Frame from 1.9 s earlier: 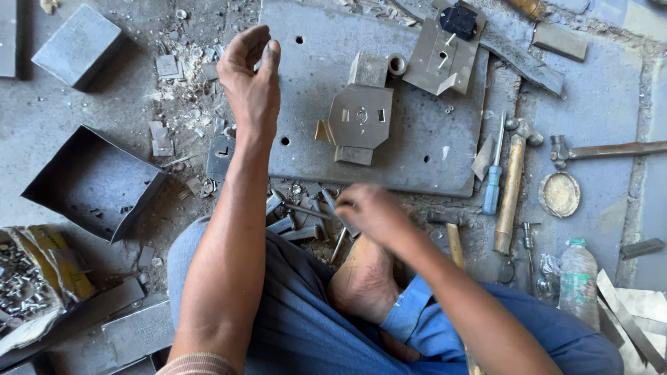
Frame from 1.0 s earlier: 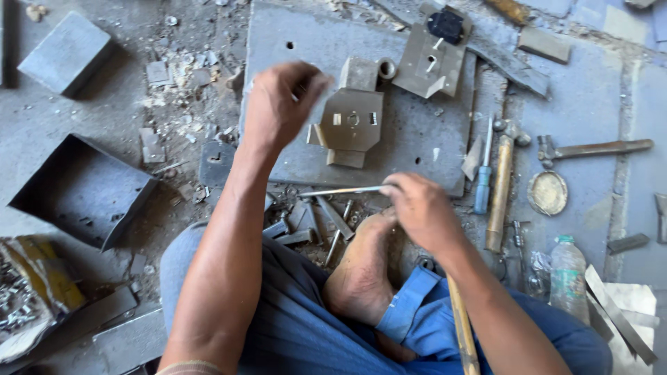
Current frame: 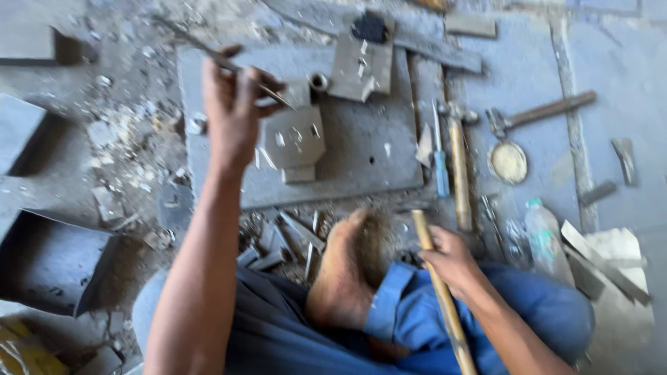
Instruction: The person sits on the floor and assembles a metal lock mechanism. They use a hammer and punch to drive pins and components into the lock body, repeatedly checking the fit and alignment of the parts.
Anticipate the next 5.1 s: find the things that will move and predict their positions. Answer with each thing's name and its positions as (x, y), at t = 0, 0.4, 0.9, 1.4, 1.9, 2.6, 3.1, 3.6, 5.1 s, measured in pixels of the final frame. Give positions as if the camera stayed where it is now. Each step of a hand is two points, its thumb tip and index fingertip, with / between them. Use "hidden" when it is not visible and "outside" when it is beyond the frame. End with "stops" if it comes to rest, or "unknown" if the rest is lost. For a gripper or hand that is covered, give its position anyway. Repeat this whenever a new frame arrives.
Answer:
ball-peen hammer with long light wooden handle: (440, 281) (578, 174) (505, 120) (471, 159) (404, 142) (443, 171) (456, 207) (461, 202) (389, 244)
long thin steel punch: (224, 63) (236, 62) (244, 67) (276, 70) (322, 92) (304, 91) (266, 77) (274, 79) (158, 61)
left hand: (247, 68)/(237, 44) (256, 72)/(247, 47) (267, 83)/(259, 62) (287, 89)/(286, 77) (320, 111)/(320, 100) (311, 96)/(314, 82) (287, 94)/(280, 73) (290, 98)/(287, 81) (175, 82)/(161, 84)
right hand: (417, 246)/(415, 226) (660, 146)/(639, 143) (465, 143)/(506, 114) (473, 199)/(505, 132) (419, 178)/(432, 107) (446, 188)/(458, 127) (453, 216)/(464, 166) (458, 221)/(472, 164) (392, 186)/(393, 165)

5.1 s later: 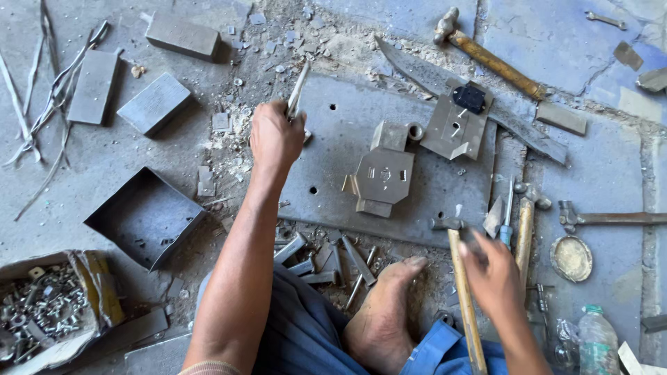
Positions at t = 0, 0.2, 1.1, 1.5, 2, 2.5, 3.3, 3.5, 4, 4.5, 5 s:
ball-peen hammer with long light wooden handle: (465, 292) (465, 292) (465, 292) hidden hidden hidden hidden hidden (480, 298) (620, 176) outside
long thin steel punch: (295, 96) (296, 112) (398, 157) (343, 119) (364, 99) (382, 110) (393, 116) (413, 127) (428, 137) (435, 142) (431, 145)
octagonal metal lock plate with slots: (385, 175) (385, 175) (426, 231) (414, 186) (400, 169) (400, 170) (401, 170) (402, 174) (401, 188) stops
left hand: (303, 114)/(290, 113) (298, 135)/(287, 131) (387, 168)/(389, 158) (344, 93)/(356, 94) (384, 114)/(378, 95) (398, 128)/(392, 112) (404, 134)/(400, 123) (414, 146)/(405, 134) (422, 157)/(412, 145) (419, 163)/(418, 151) (419, 166)/(416, 154)
right hand: (462, 249)/(465, 229) (428, 176)/(422, 178) (438, 251)/(437, 225) (422, 206)/(429, 183) (408, 190)/(413, 170) (407, 190)/(414, 169) (407, 189)/(412, 170) (405, 192)/(413, 174) (462, 297)/(459, 275) (567, 233)/(595, 176) (561, 224)/(575, 170)

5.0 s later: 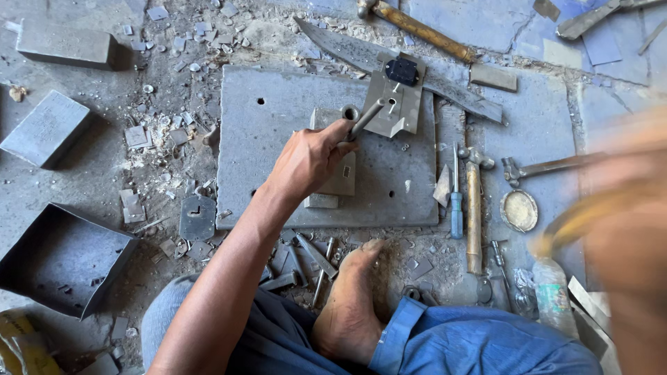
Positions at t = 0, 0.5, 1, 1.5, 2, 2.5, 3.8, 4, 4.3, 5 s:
ball-peen hammer with long light wooden handle: (599, 208) (527, 180) (470, 158) (523, 131) (429, 266) hidden hidden hidden hidden hidden
long thin steel punch: (360, 125) (356, 126) (356, 129) (352, 122) (351, 123) (344, 121) (260, 84) (268, 90) (285, 100) (289, 101)
octagonal metal lock plate with slots: (341, 175) (341, 175) (341, 175) (341, 175) (341, 175) (334, 168) (331, 148) stops
left hand: (352, 149)/(347, 137) (351, 147)/(342, 142) (351, 146)/(342, 137) (348, 146)/(340, 139) (344, 144)/(341, 135) (340, 146)/(346, 116) (293, 102)/(275, 70) (297, 106)/(281, 78) (309, 117)/(297, 89) (311, 120)/(302, 94)
right hand: (483, 187)/(488, 133) (491, 168)/(492, 120) (488, 173)/(485, 132) (521, 160)/(527, 105) (414, 248)/(414, 219) (350, 179)/(345, 175) (350, 168)/(349, 167) stops

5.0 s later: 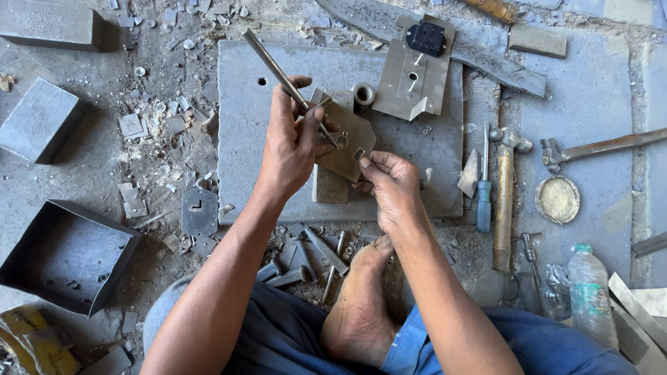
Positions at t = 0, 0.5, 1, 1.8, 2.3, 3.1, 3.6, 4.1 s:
ball-peen hammer with long light wooden handle: hidden hidden hidden (563, 191) outside outside (509, 158) (455, 279)
long thin steel punch: (293, 90) (299, 90) (349, 101) (369, 116) (370, 113) (369, 115) (367, 119) (327, 91)
octagonal metal lock plate with slots: (342, 141) (341, 142) (349, 158) stops
left hand: (319, 112)/(308, 81) (324, 116)/(317, 91) (349, 132)/(349, 107) (357, 146)/(360, 123) (356, 146)/(357, 128) (354, 146)/(350, 134) (353, 147)/(350, 135) (339, 123)/(337, 106)
right hand: (363, 161)/(362, 158) (362, 161)/(360, 159) (373, 182)/(387, 164) (541, 204)/(579, 117) (587, 171)/(594, 122) (582, 162)/(566, 152) (550, 153)/(580, 75) (434, 246)/(436, 215)

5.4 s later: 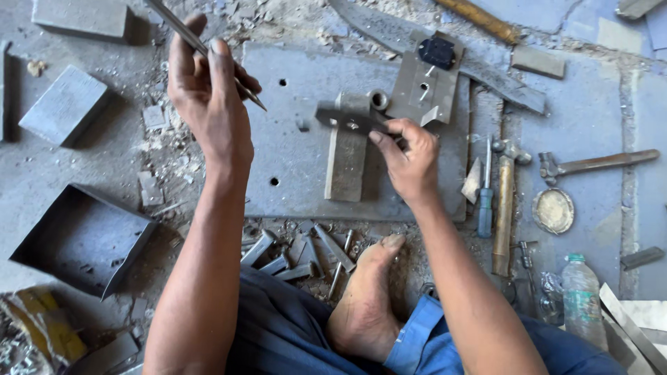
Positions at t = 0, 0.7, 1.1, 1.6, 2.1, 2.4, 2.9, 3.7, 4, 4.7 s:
ball-peen hammer with long light wooden handle: hidden (439, 271) (439, 271) (430, 198) (393, 186) (436, 245) (428, 272) (431, 282) (435, 272) outside
long thin steel punch: (203, 52) (445, 205) hidden hidden hidden (429, 296) stops
octagonal metal lock plate with slots: (351, 121) (344, 144) (347, 141) (348, 141) (344, 144) (355, 147) stops
short thick tapered steel punch: (333, 248) (333, 248) (333, 248) (333, 248) (333, 248) (333, 248) (337, 202) (343, 117) (350, 113) (371, 122)
left hand: (222, 45)/(207, 19) (326, 101)/(322, 89) (331, 136)/(326, 131) (332, 137)/(327, 133) (331, 138)/(324, 134) (316, 112)/(300, 105) (336, 254)/(342, 247) (352, 123)/(348, 104) (356, 126)/(355, 111) (360, 135)/(370, 111)
right hand: (375, 137)/(377, 133) (446, 158)/(424, 158) (450, 226)/(457, 219) (419, 223)/(439, 188) (395, 208)/(400, 170) (425, 247)/(435, 212) (422, 263)/(422, 235) (437, 280)/(424, 265) (436, 292)/(436, 260) (432, 245)/(443, 205)

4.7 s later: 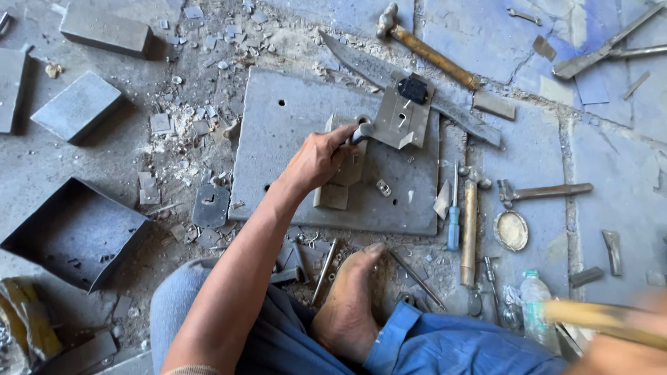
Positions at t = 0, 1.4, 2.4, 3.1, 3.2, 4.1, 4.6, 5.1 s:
ball-peen hammer with long light wooden handle: (631, 323) (640, 292) (463, 192) (559, 208) (574, 250) (420, 178) (422, 212) (505, 156)
octagonal metal lock plate with slots: (348, 161) (348, 161) (337, 128) (344, 141) (345, 144) (341, 130) (341, 137) (342, 145)
short thick tapered steel punch: (356, 136) (359, 134) (310, 243) stops
left hand: (347, 148)/(355, 127) (353, 144)/(361, 122) (315, 136)/(300, 132) (329, 145)/(318, 134) (330, 146)/(318, 135) (325, 136)/(311, 125) (341, 166)/(347, 160) (326, 150)/(317, 155)
right hand: (411, 245)/(420, 210) (445, 258)/(460, 218) (410, 202)/(413, 197) (494, 221)/(512, 214) (492, 228)/(544, 222) (397, 211)/(422, 177) (410, 240)/(432, 205) (444, 231)/(482, 195)

